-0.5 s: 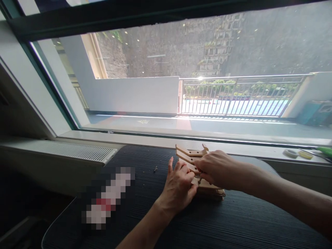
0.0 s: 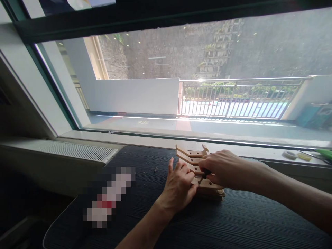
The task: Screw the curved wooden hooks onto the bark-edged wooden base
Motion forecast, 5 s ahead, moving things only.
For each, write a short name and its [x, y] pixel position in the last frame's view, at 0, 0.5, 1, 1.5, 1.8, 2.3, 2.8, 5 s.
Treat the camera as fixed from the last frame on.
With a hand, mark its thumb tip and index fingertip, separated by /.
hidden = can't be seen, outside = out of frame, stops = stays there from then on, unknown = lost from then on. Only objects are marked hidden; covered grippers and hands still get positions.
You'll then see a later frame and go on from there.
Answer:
left hand: [197, 185]/[196, 180] [197, 184]/[196, 180] [198, 184]/[196, 180] [197, 185]/[198, 180] [197, 185]/[197, 179] [198, 185]/[197, 180] [198, 185]/[196, 180] [190, 190]/[191, 179]
right hand: [211, 172]/[209, 177] [200, 170]/[207, 174] [206, 177]/[205, 181] [202, 169]/[203, 168] [204, 170]/[207, 175] [201, 165]/[206, 167] [212, 169]/[207, 173] [202, 169]/[204, 175]

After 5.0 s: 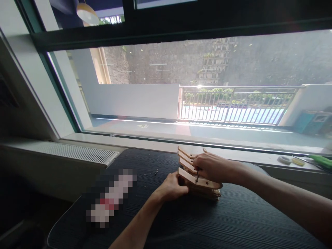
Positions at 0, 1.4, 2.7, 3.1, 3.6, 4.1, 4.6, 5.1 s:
wooden hook rack with bark-edged base: [199, 178] [200, 168] [186, 159] [182, 157] stops
black-handled screwdriver: [199, 171] [203, 183] [186, 166] [182, 169] [190, 169] [182, 170] stops
left hand: [190, 190]/[191, 180] [189, 170]/[188, 168] [180, 169]/[178, 158] [177, 165]/[173, 156] [178, 166]/[173, 156] [178, 169]/[175, 161] stops
right hand: [200, 170]/[203, 175] [202, 186]/[199, 188] [193, 170]/[188, 170] [188, 174]/[181, 173] [189, 169]/[185, 165] [190, 176]/[183, 176] [188, 173]/[186, 173] [184, 170]/[181, 178]

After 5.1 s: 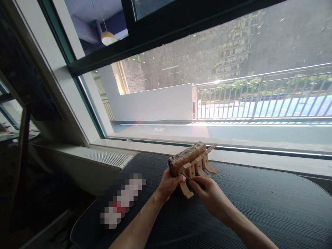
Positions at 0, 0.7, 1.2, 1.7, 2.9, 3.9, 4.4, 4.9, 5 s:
left hand: [186, 177]/[184, 170] [187, 178]/[186, 169] [188, 179]/[186, 169] [188, 179]/[185, 169] [184, 176]/[182, 165] stops
right hand: [192, 179]/[188, 188] [190, 179]/[190, 192] [201, 188]/[193, 185] [190, 181]/[191, 193] [197, 180]/[190, 179] [196, 189]/[186, 180] [195, 184]/[192, 173] [195, 184]/[189, 180] [192, 180]/[190, 178]

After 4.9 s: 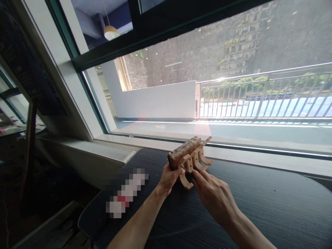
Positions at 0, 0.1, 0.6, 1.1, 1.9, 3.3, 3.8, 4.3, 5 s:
black-handled screwdriver: [191, 176] [195, 176] [193, 177] [201, 176] [197, 177] [195, 177] [198, 174] [190, 175] [190, 177]
right hand: [198, 180]/[192, 176] [195, 176]/[193, 174] [199, 180]/[194, 180] [195, 176]/[197, 176] [195, 176]/[198, 181] [199, 185]/[193, 176] [196, 175]/[197, 171] [194, 182]/[190, 179] [196, 182]/[192, 180]

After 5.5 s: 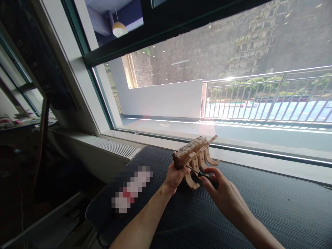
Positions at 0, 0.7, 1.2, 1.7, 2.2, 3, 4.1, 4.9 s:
wooden hook rack with bark-edged base: [193, 159] [194, 159] [194, 159] [194, 160] [194, 159] [195, 160] [197, 161] [202, 163]
left hand: [192, 169]/[189, 161] [192, 169]/[189, 162] [192, 168]/[188, 161] [193, 170]/[189, 161] [193, 169]/[189, 162] [193, 171]/[190, 162] [196, 172]/[192, 163] [197, 174]/[193, 163]
right hand: [203, 179]/[203, 173] [204, 178]/[203, 179] [206, 182]/[201, 177] [207, 182]/[206, 172] [205, 177]/[203, 184] [204, 177]/[203, 183] [203, 180]/[202, 185] [202, 180]/[199, 188]

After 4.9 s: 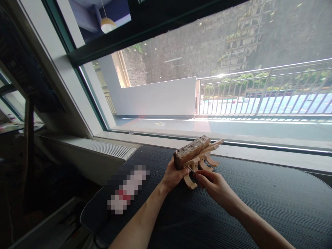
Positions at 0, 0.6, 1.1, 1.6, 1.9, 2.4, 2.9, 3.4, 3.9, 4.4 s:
left hand: [190, 169]/[187, 158] [190, 164]/[183, 155] stops
right hand: [195, 174]/[193, 182] [194, 183]/[189, 176] [202, 178]/[199, 182] [197, 176]/[198, 185] [199, 179]/[196, 170] [196, 174]/[194, 175] [199, 178]/[195, 174] [197, 178]/[194, 168] [196, 176]/[193, 174] [200, 179]/[193, 168]

